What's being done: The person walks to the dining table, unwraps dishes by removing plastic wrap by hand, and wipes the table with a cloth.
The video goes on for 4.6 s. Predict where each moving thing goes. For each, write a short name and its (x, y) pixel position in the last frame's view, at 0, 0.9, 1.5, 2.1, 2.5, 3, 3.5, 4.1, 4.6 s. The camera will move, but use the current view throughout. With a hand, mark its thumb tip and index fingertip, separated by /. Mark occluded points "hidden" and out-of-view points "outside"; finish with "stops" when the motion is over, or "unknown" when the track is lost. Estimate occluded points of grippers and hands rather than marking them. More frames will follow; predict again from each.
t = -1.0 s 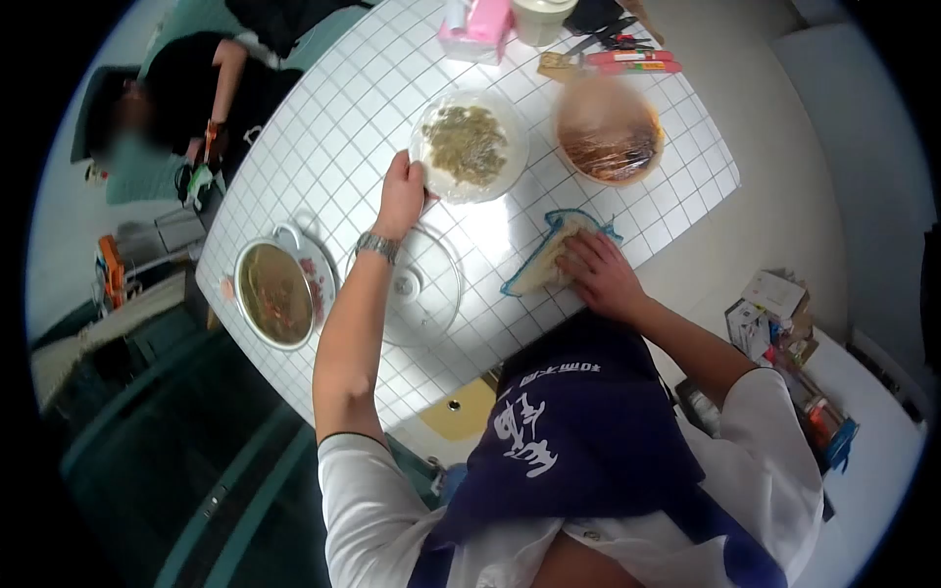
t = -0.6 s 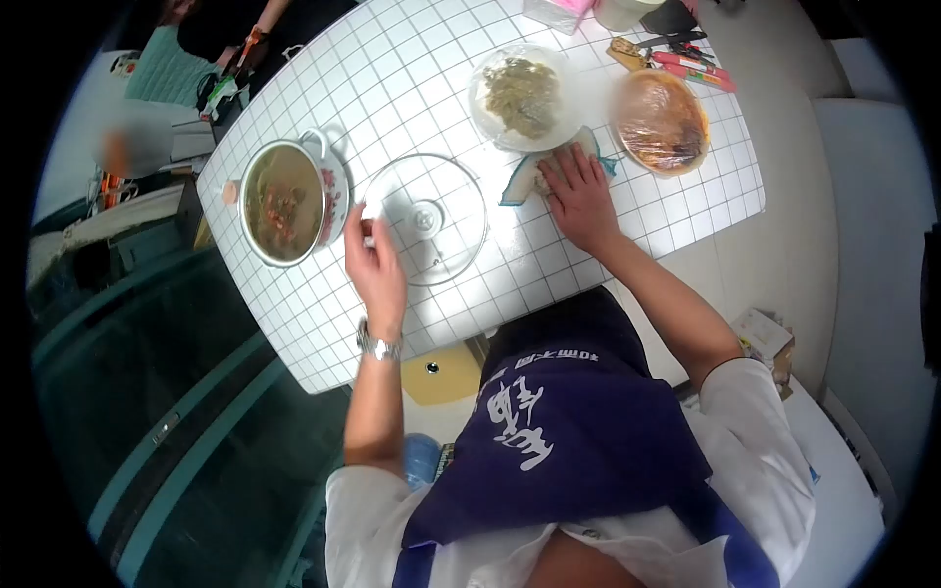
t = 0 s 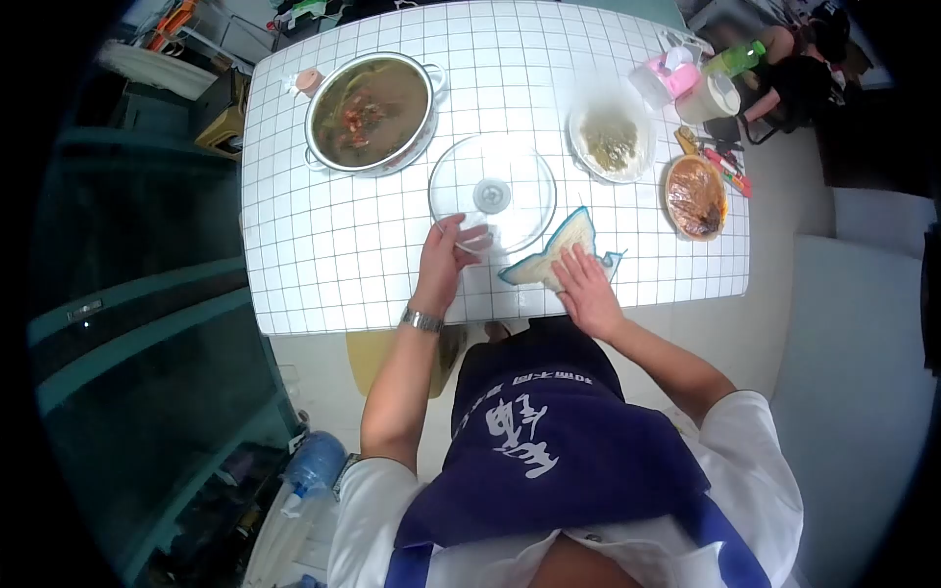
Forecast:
cream cloth with blue trim: (560, 256) (471, 244) (484, 207) (457, 191) (403, 222) (458, 229) (357, 279) (341, 251) (293, 311)
glass pot lid: (493, 194) (379, 357) (380, 353) (364, 368) (360, 397) (363, 402) (361, 403) (359, 426) (360, 443)
left hand: (451, 225)/(463, 219) (361, 406)/(369, 390) (362, 402)/(369, 386) (353, 417)/(359, 401) (356, 444)/(360, 426) (359, 450)/(363, 432) (357, 450)/(361, 433) (363, 470)/(364, 454) (367, 484)/(368, 468)
right hand: (563, 290)/(557, 259) (468, 266)/(451, 245) (483, 235)/(482, 200) (467, 237)/(450, 210) (395, 253)/(381, 221) (460, 260)/(448, 226) (377, 305)/(354, 283) (338, 274)/(319, 252) (309, 333)/(289, 331)

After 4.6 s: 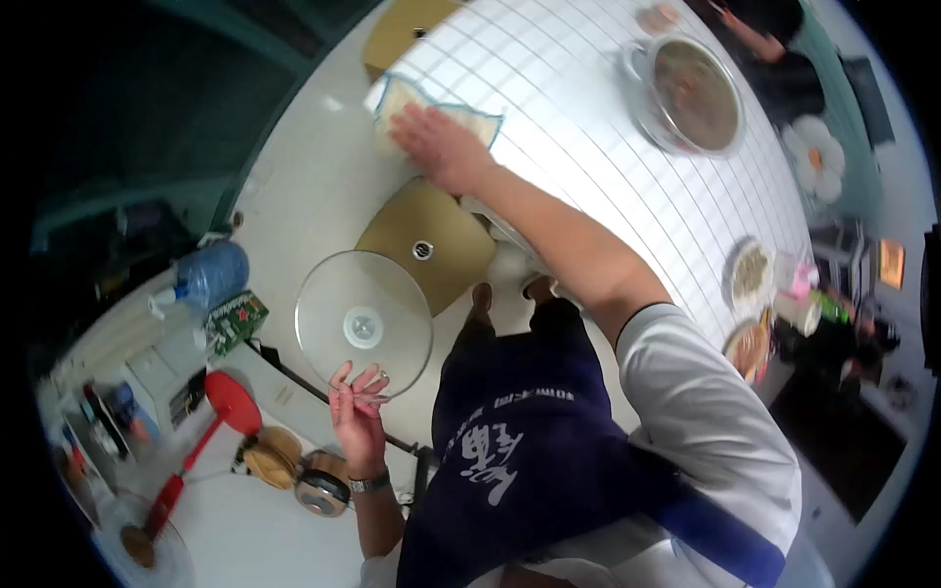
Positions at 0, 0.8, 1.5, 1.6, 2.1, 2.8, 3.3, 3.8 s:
cream cloth with blue trim: (429, 122) (689, 381) (728, 436) (731, 435) (654, 459) (696, 399) (673, 403) (682, 404)
glass pot lid: (363, 326) (497, 262) (613, 342) (635, 350) (689, 307) (678, 257) (681, 249) (681, 249)
left hand: (341, 385)/(349, 363) (404, 307)/(423, 275) (557, 386)/(553, 348) (585, 396)/(577, 358) (659, 333)/(658, 314) (647, 257)/(647, 255) (610, 278)/(610, 258) (468, 420)/(472, 398)
right hand: (418, 159)/(398, 135) (669, 399)/(690, 384) (721, 447)/(729, 444) (723, 446)/(723, 444) (672, 460)/(663, 460) (708, 399)/(712, 389) (673, 409)/(673, 400) (698, 408)/(704, 389)

